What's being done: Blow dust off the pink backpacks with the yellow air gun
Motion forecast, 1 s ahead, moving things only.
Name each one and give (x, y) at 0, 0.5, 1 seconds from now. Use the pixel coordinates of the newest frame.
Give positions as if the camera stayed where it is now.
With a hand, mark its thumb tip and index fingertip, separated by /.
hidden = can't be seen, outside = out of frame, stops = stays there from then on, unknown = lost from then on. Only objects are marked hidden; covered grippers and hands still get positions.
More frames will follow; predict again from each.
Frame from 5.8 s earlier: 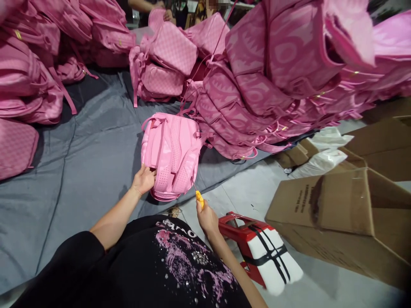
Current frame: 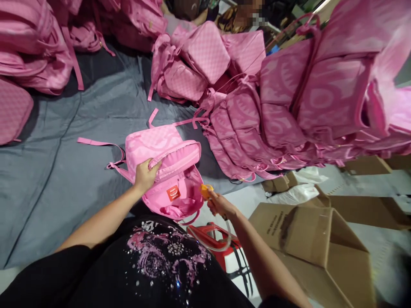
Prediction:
yellow air gun: (206, 192) (181, 187) (190, 195)
right hand: (203, 188)/(202, 200) (185, 182)/(182, 193) (193, 190)/(185, 195)

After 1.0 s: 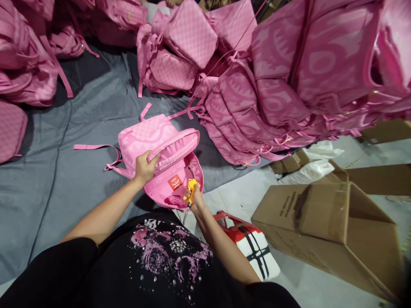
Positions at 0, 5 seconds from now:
pink backpack: (161, 161) (185, 143)
left hand: (159, 154)/(152, 163) (23, 219)/(18, 212)

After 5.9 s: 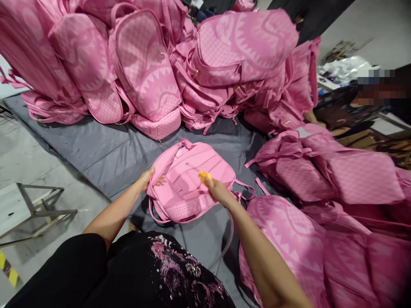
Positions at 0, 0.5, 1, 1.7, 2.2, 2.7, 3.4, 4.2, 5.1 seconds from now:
yellow air gun: (205, 177) (203, 171) (246, 196) (264, 226) (223, 250) (185, 235) (190, 235) (185, 260) (169, 249)
pink backpack: (189, 181) (190, 180) (192, 184) (194, 185) (195, 187) (193, 184) (193, 181) stops
left hand: (153, 167)/(163, 180) (157, 165)/(167, 174) (188, 192)/(190, 180) (189, 203)/(189, 201) (174, 184)/(173, 178) (167, 176)/(168, 181) (165, 172)/(172, 180) (165, 169)/(174, 179) (176, 205)/(193, 200)
right hand: (202, 180)/(202, 191) (200, 175)/(201, 187) (235, 196)/(239, 208) (259, 229)/(252, 239) (224, 252)/(219, 249) (182, 235)/(182, 240) (186, 237)/(188, 243) (182, 262)/(179, 266) (168, 253)/(165, 255)

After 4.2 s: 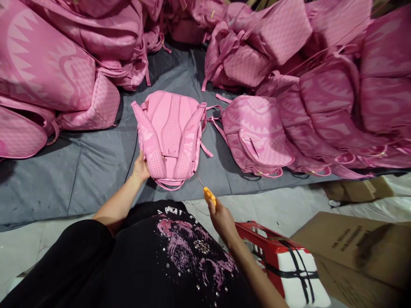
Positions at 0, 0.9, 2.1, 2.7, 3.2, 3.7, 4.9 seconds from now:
yellow air gun: (209, 196) (194, 200) (210, 196) hidden hidden (197, 157) (207, 181)
pink backpack: (170, 137) (172, 135) (173, 138) (194, 151) (186, 149) (169, 143) (171, 143)
left hand: (142, 149)/(157, 151) (175, 168)/(185, 153) (173, 129)/(175, 129) (207, 136)/(199, 142) (190, 138)/(180, 146) (158, 132)/(154, 142) (170, 135)/(163, 144)
right hand: (208, 199)/(208, 203) (195, 203)/(194, 205) (211, 201)/(203, 208) unknown

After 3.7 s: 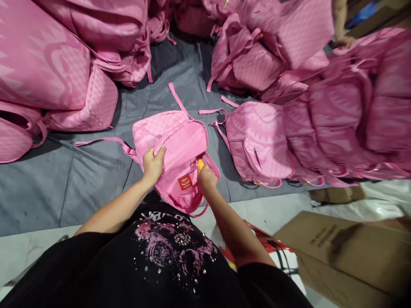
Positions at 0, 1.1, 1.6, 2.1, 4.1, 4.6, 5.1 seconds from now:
yellow air gun: (200, 165) (211, 192) (200, 185) (189, 181) (208, 162) hidden hidden
pink backpack: (175, 157) (178, 157) (179, 161) (184, 156) (178, 152) (181, 156) (177, 164)
left hand: (163, 145)/(158, 155) (177, 150)/(169, 158) (176, 147)/(167, 156) (182, 139)/(169, 148) (198, 204)/(195, 204) (209, 202)/(200, 191) (197, 179)/(202, 161)
right hand: (200, 166)/(205, 169) (213, 185)/(216, 195) (202, 178)/(200, 189) (198, 175)/(187, 184) (196, 153)/(205, 151) unknown

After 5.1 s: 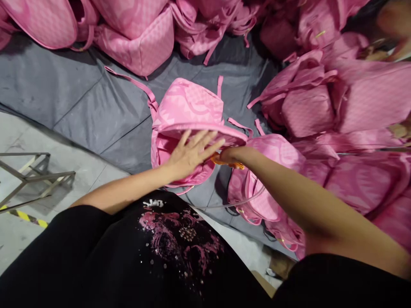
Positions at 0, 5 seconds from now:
pink backpack: (187, 133) (292, 158)

